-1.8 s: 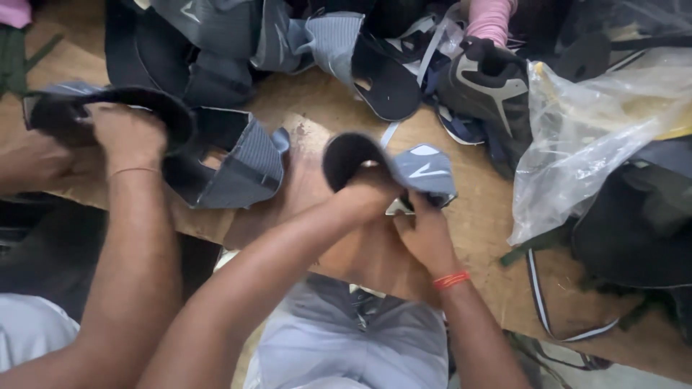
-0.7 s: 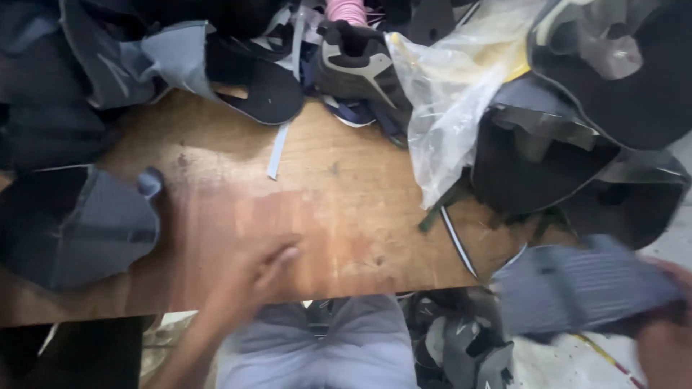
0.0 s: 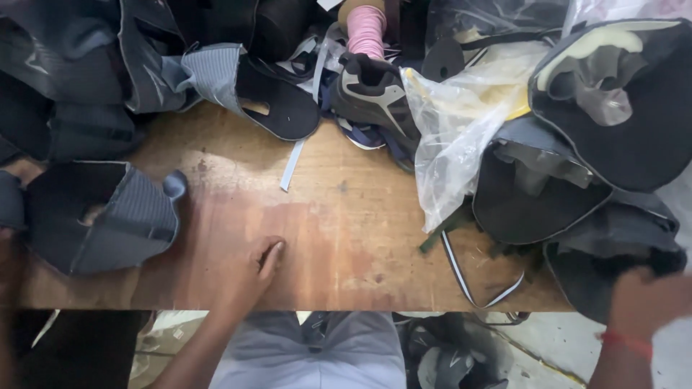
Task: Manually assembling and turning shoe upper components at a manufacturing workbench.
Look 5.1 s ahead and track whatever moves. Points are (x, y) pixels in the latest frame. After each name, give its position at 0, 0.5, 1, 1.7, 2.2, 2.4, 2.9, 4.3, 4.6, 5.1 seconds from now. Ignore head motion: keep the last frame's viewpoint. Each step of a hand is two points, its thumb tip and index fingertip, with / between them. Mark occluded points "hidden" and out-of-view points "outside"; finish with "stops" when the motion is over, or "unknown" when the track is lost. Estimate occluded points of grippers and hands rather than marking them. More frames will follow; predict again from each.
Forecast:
grey shoe upper with black lining: (614, 259) (545, 278) stops
grey shoe upper with black lining: (616, 103) (616, 103) (525, 94) (337, 219) (331, 225) (336, 211) (339, 211) (345, 199) (338, 203) (340, 203)
left hand: (277, 248)/(280, 243) (277, 255)/(280, 250) (283, 272)/(275, 243) (296, 322)/(292, 318) (332, 253)/(323, 228) (332, 252)/(329, 230) (332, 248)/(329, 229) (308, 236)/(314, 231) (318, 236)/(320, 219) (324, 206)/(330, 212)
right hand: (643, 285)/(677, 279) (624, 270)/(621, 267) (572, 196)/(583, 162) (367, 243)/(375, 248) (347, 271)/(356, 268) (311, 243)/(313, 194) (317, 235)/(311, 205) (338, 245)/(336, 209) (341, 242)/(337, 211) (337, 239)/(335, 216)

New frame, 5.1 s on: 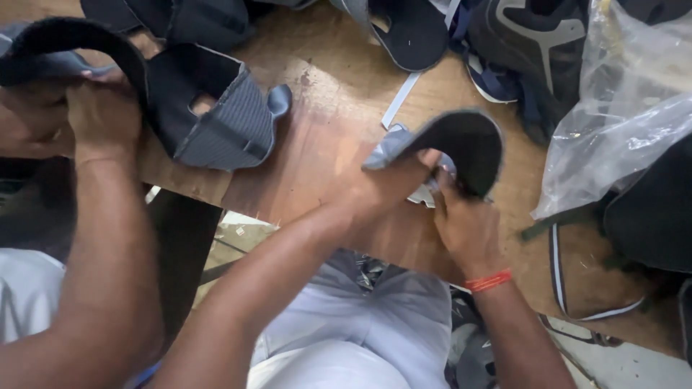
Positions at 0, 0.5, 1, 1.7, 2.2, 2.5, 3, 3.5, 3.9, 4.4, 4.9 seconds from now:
grey shoe upper with black lining: (441, 153) (438, 199) (448, 182) (469, 181) (411, 153) (398, 150) (403, 176) (416, 174) (407, 177) (404, 172) (399, 178)
left hand: (435, 155)/(437, 163) (416, 216)/(430, 185) (414, 225)/(408, 221) (446, 271)/(446, 241) (424, 166)/(422, 152) (414, 150)/(417, 136) (401, 176)/(407, 144) (424, 184)/(441, 161) (399, 206)/(415, 181) (404, 203)/(419, 167) (401, 202)/(409, 173)
right hand: (435, 196)/(441, 169) (447, 210)/(440, 174) (450, 206)/(449, 182) (437, 196)/(435, 173) (423, 192)/(431, 168) (435, 177)/(432, 165) (420, 203)/(424, 187) (437, 207)/(436, 193) (400, 213)/(424, 190) (385, 232)/(410, 189) (417, 213)/(421, 188)

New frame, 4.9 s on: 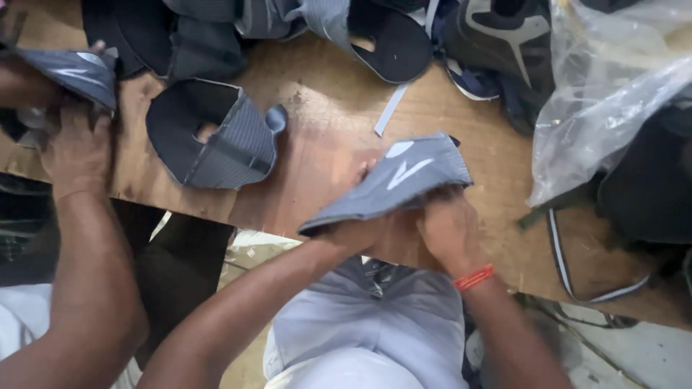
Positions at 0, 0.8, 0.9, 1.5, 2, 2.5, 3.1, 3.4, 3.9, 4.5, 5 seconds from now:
grey shoe upper with black lining: (398, 184) (396, 178) (386, 174) (432, 164) (460, 199) (461, 199) (459, 181) (453, 178) (456, 170) (455, 190) (452, 196)
left hand: (401, 207)/(406, 178) (415, 238)/(419, 221) (415, 240)/(420, 209) (410, 194)/(388, 148) (410, 199)/(424, 185) (414, 202)/(416, 190) (421, 185)/(427, 180) (416, 181)/(423, 173) (417, 178)/(421, 168) (398, 219)/(412, 192) (410, 242)/(419, 201)
right hand: (419, 216)/(420, 192) (417, 204)/(402, 189) (424, 213)/(405, 193) (430, 208)/(424, 213) (433, 210)/(436, 179) (442, 210)/(442, 183) (427, 184)/(441, 158) (417, 178)/(426, 155) (427, 176)/(436, 148) (440, 200)/(434, 180) (443, 220)/(431, 192)

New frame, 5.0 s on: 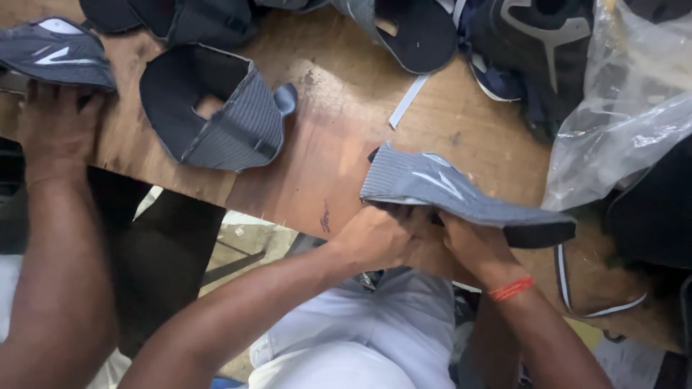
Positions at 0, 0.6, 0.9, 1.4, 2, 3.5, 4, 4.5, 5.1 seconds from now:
grey shoe upper with black lining: (460, 197) (480, 193) (473, 201) (468, 203) hidden hidden hidden hidden hidden
grey shoe upper with black lining: (398, 27) (398, 27) (398, 27) (398, 27) (398, 27) (416, 161) (468, 266) (441, 329) (419, 191)
left hand: (414, 241)/(426, 199) (427, 263)/(439, 210) (430, 269)/(425, 240) (454, 257)/(464, 234) (51, 81)/(36, 75) (363, 210)/(356, 162) (388, 362)/(419, 315) (431, 226)/(451, 216) (411, 279)/(425, 268)
right hand: (448, 220)/(437, 190) (458, 201)/(450, 181) (421, 211)/(411, 190) (408, 226)/(403, 199) (372, 250)/(370, 235) (493, 186)/(492, 160) (509, 257)/(522, 220) (481, 295)/(480, 252) (467, 217)/(483, 217)

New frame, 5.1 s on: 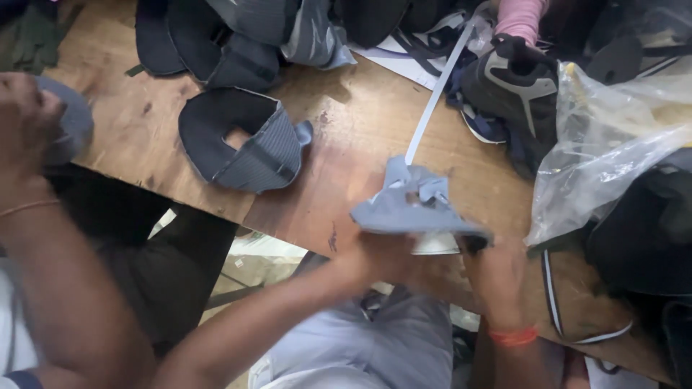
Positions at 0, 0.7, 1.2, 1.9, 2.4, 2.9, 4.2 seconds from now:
grey shoe upper with black lining: (416, 211) (434, 195) (445, 198) (462, 171) (464, 172) (468, 177) (445, 196)
left hand: (410, 289)/(422, 280) (398, 201)/(409, 189) (405, 227)/(416, 211) (428, 223)/(426, 202) (430, 228)/(426, 203) (425, 234)/(422, 208) (403, 193)/(412, 179)
right hand: (459, 239)/(473, 241) (424, 225)/(424, 207) (437, 223)/(445, 199) (447, 177)/(447, 168) (441, 184)/(445, 166) (430, 182)/(439, 179) (440, 218)/(439, 201)

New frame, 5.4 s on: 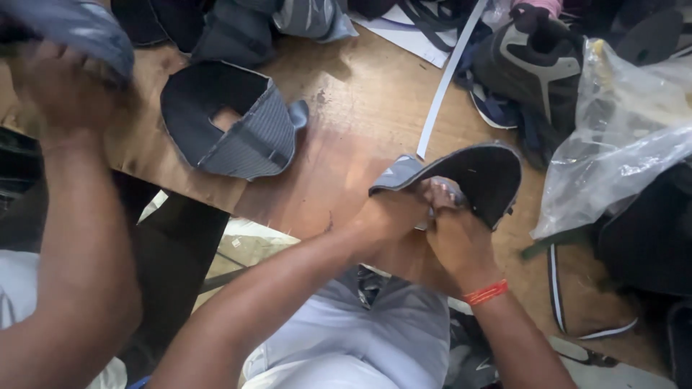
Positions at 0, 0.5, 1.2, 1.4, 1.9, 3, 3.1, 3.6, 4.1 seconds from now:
grey shoe upper with black lining: (452, 184) (469, 193) (451, 223) (450, 219) (463, 204) (386, 182) (394, 182) (416, 176) (414, 186)
left hand: (428, 202)/(427, 194) (428, 191)/(433, 177) (415, 247)/(426, 235) (429, 243)/(443, 239) (436, 205)/(448, 196) (398, 178)/(403, 166) (416, 181)/(423, 164) (438, 165)/(440, 159) (433, 175)/(424, 165)
right hand: (433, 217)/(432, 182) (440, 222)/(448, 194) (444, 248)/(438, 214) (454, 237)/(451, 210) (430, 215)/(436, 177) (421, 211)/(415, 191) (429, 211)/(424, 194) (435, 202)/(441, 193) (428, 210)/(437, 216)

